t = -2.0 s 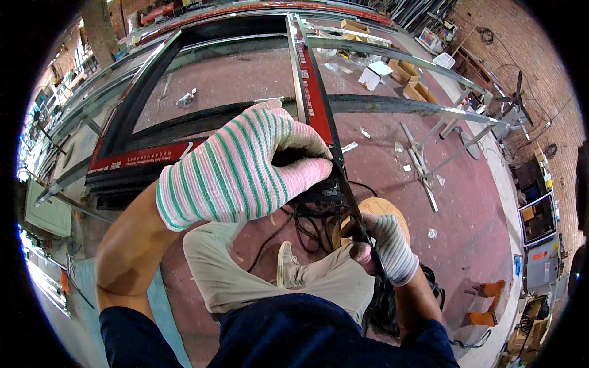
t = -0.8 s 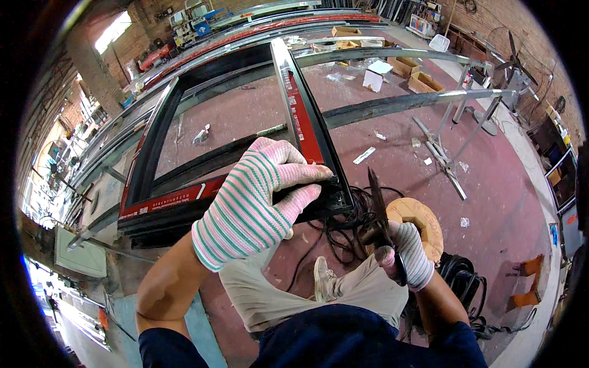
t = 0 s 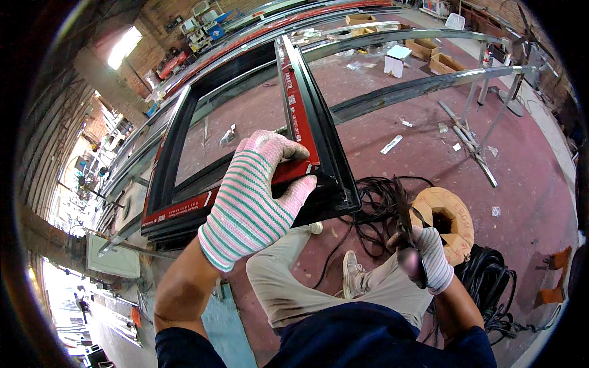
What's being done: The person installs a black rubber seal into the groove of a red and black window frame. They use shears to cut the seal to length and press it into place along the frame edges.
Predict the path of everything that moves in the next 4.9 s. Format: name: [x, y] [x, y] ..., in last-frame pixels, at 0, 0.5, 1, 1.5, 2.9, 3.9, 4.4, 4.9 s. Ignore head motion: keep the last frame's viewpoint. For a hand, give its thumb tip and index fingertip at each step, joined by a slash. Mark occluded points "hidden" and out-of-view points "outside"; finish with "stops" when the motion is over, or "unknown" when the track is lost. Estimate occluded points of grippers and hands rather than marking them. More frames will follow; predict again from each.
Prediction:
red and black window frame: [248, 136] [250, 136] [252, 135] [253, 136] [233, 148] [221, 160] [210, 168] [197, 176]
black-handled metal shears: [407, 232] [407, 234] [412, 234] [413, 237] [427, 241] [419, 244] stops
left hand: [302, 177]/[299, 153] [310, 179]/[314, 137] [304, 180]/[321, 143] [309, 180]/[308, 140] [272, 190]/[267, 164] [278, 190]/[259, 165] [253, 196]/[238, 174] [228, 206]/[223, 178]
right hand: [395, 254]/[393, 241] [394, 253]/[392, 243] [401, 251]/[396, 248] [404, 256]/[398, 250] [420, 244]/[405, 253] [420, 247]/[401, 257] [414, 255]/[399, 261] [411, 254]/[400, 261]

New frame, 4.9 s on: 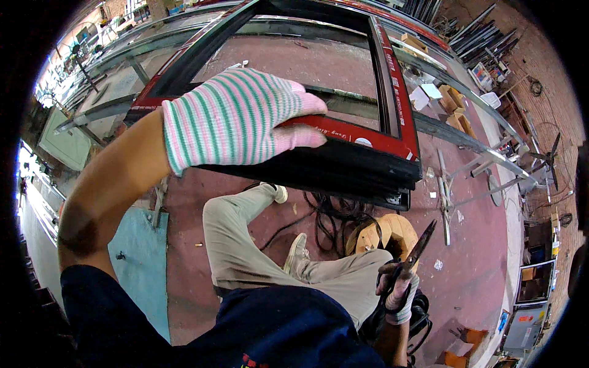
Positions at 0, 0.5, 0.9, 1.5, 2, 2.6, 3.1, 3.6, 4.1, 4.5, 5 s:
red and black window frame: [290, 85] [307, 90] [293, 88] [264, 83] [315, 68] [310, 67] [303, 64] [293, 67] stops
black-handled metal shears: [408, 265] [408, 268] [405, 265] [420, 256] [477, 180] [443, 96] [442, 102] [442, 98] stops
left hand: [308, 140]/[315, 107] [264, 126]/[289, 98] [170, 110]/[177, 79] [390, 168]/[350, 134] [307, 108]/[301, 102] [225, 118]/[239, 86] [222, 122]/[210, 82] [216, 122]/[202, 95] [216, 123]/[200, 98] [211, 124]/[198, 109] [209, 131]/[189, 109]
right hand: [403, 270]/[384, 271] [408, 274]/[387, 272] [406, 264]/[388, 265] [424, 255]/[400, 255] [456, 171]/[456, 178] [423, 100]/[434, 92] [426, 110]/[433, 85] [422, 107]/[428, 90] [424, 109]/[425, 90] [428, 104]/[431, 86] [433, 105]/[436, 84]

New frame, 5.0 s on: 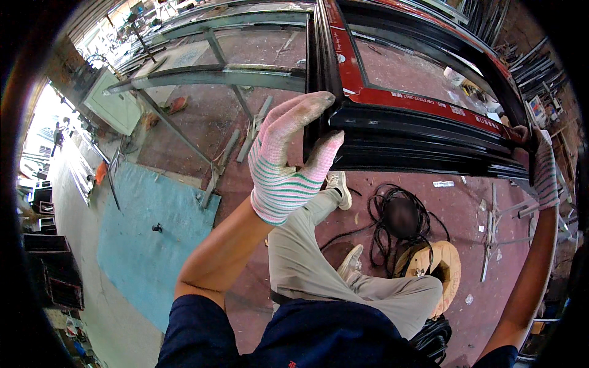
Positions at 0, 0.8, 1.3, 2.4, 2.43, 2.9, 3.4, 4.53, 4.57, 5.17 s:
red and black window frame: [416, 81] [420, 77] [420, 92] [414, 101] [416, 101] [439, 99] [474, 108] [473, 108] [470, 107] [459, 101]
black-handled metal shears: [531, 143] [533, 146] [530, 140] [534, 142] [534, 140] [525, 157] [507, 226] [500, 267] [502, 268] [485, 283]
left hand: [334, 136]/[319, 103] [315, 111]/[329, 84] [388, 63]/[382, 79] [418, 84]/[401, 100] [422, 89]/[404, 104] [465, 133]/[448, 126] [450, 206]/[477, 156] [455, 209]/[446, 181] [454, 207]/[447, 182] [405, 138]/[399, 139]
right hand: [520, 147]/[524, 126] [520, 151]/[521, 134] [519, 145]/[517, 124] [521, 147]/[521, 128] [521, 147]/[521, 128] [510, 150]/[517, 137] [484, 216]/[494, 211] [473, 266]/[482, 238] [479, 268]/[485, 238] [475, 284]/[475, 256]

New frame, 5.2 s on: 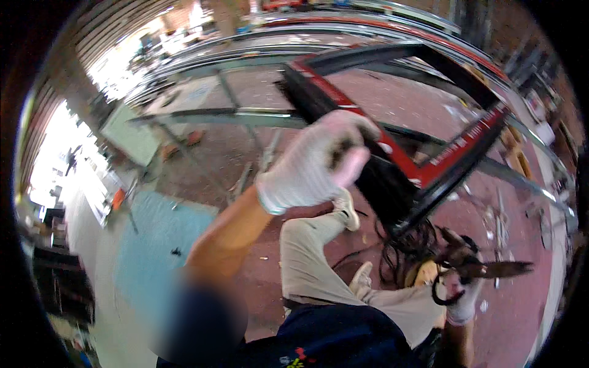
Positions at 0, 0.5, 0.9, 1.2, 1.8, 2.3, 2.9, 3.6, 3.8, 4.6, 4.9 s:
red and black window frame: [400, 120] [420, 127] [418, 129] [414, 130] [406, 128] [400, 129] [400, 127] [399, 126] [399, 125] [402, 124] [410, 127]
black-handled metal shears: [472, 270] [417, 283] [411, 276] [412, 272] [420, 261] [424, 263] [423, 260] [421, 263] [420, 262] [429, 272] [429, 279]
left hand: [363, 154]/[359, 155] [391, 188]/[411, 176] [391, 205]/[410, 196] [396, 201]/[407, 184] [399, 196]/[402, 181] [405, 189]/[405, 179] [406, 189]/[404, 179] [407, 187]/[405, 177] [408, 189]/[405, 178] [402, 196]/[401, 180] [398, 196]/[400, 181]
right hand: [460, 271]/[460, 248] [382, 295]/[396, 284] [375, 293]/[389, 280] [381, 285]/[394, 279] [395, 277]/[409, 261] [403, 283]/[407, 271] [401, 283]/[407, 266] [400, 287]/[405, 275] [400, 287]/[407, 279] [408, 278]/[400, 277] [410, 291]/[405, 286]

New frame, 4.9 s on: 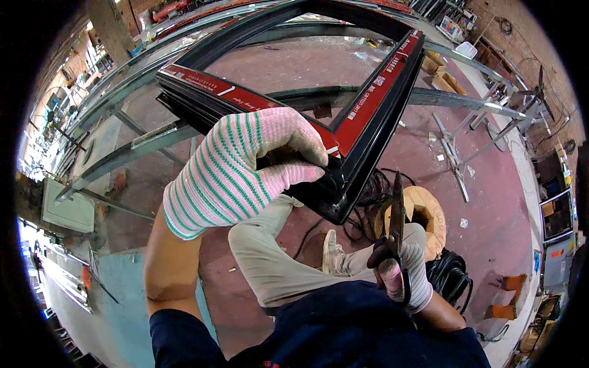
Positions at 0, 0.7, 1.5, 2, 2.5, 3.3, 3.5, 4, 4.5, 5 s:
red and black window frame: [299, 87] [304, 90] [307, 87] [313, 84] stops
black-handled metal shears: [396, 241] [392, 246] [397, 244] [393, 249] [408, 244] [400, 187] [400, 185] [401, 183] [399, 237] [418, 234]
left hand: [315, 179]/[310, 160] [321, 168]/[327, 143] [310, 168]/[339, 121] [299, 163]/[316, 122] [288, 157]/[300, 117] [283, 150]/[292, 109] [284, 150]/[292, 109] [282, 150]/[292, 108] [281, 148]/[291, 108] [314, 174]/[316, 116]
right hand: [380, 261]/[372, 258] [370, 275]/[367, 261] [382, 271]/[376, 265] [382, 277]/[374, 273] [405, 280]/[407, 258] [422, 241]/[436, 194] [422, 241]/[437, 193] [425, 242]/[441, 196] [426, 243]/[444, 199] [427, 256]/[443, 212]

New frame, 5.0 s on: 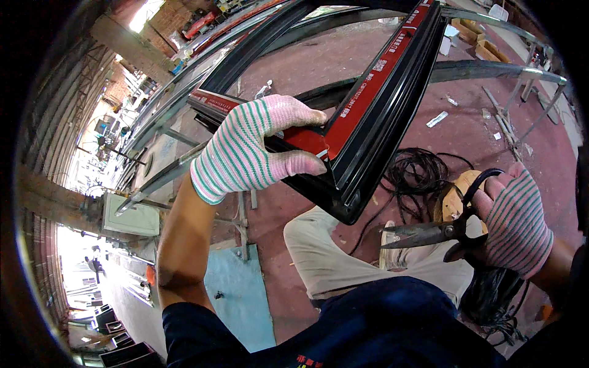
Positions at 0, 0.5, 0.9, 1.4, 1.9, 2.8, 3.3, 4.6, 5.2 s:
black-handled metal shears: [451, 231] [457, 238] [459, 238] [455, 236] [459, 239] [436, 261] [445, 245] [464, 238] [488, 242]
left hand: [317, 176]/[318, 118] [285, 158]/[289, 114] [261, 141]/[264, 105] [241, 132]/[235, 101] [368, 251]/[371, 199] [400, 270]/[398, 271] [345, 243]/[327, 191] [317, 258]/[312, 252] [315, 249]/[319, 240]
right hand: [461, 256]/[479, 206] [454, 272]/[474, 224] [454, 270]/[471, 228] [449, 268]/[471, 231] [444, 271]/[465, 235] [433, 274]/[447, 240] [435, 269]/[452, 238] [455, 237]/[459, 242] [479, 240]/[482, 245]

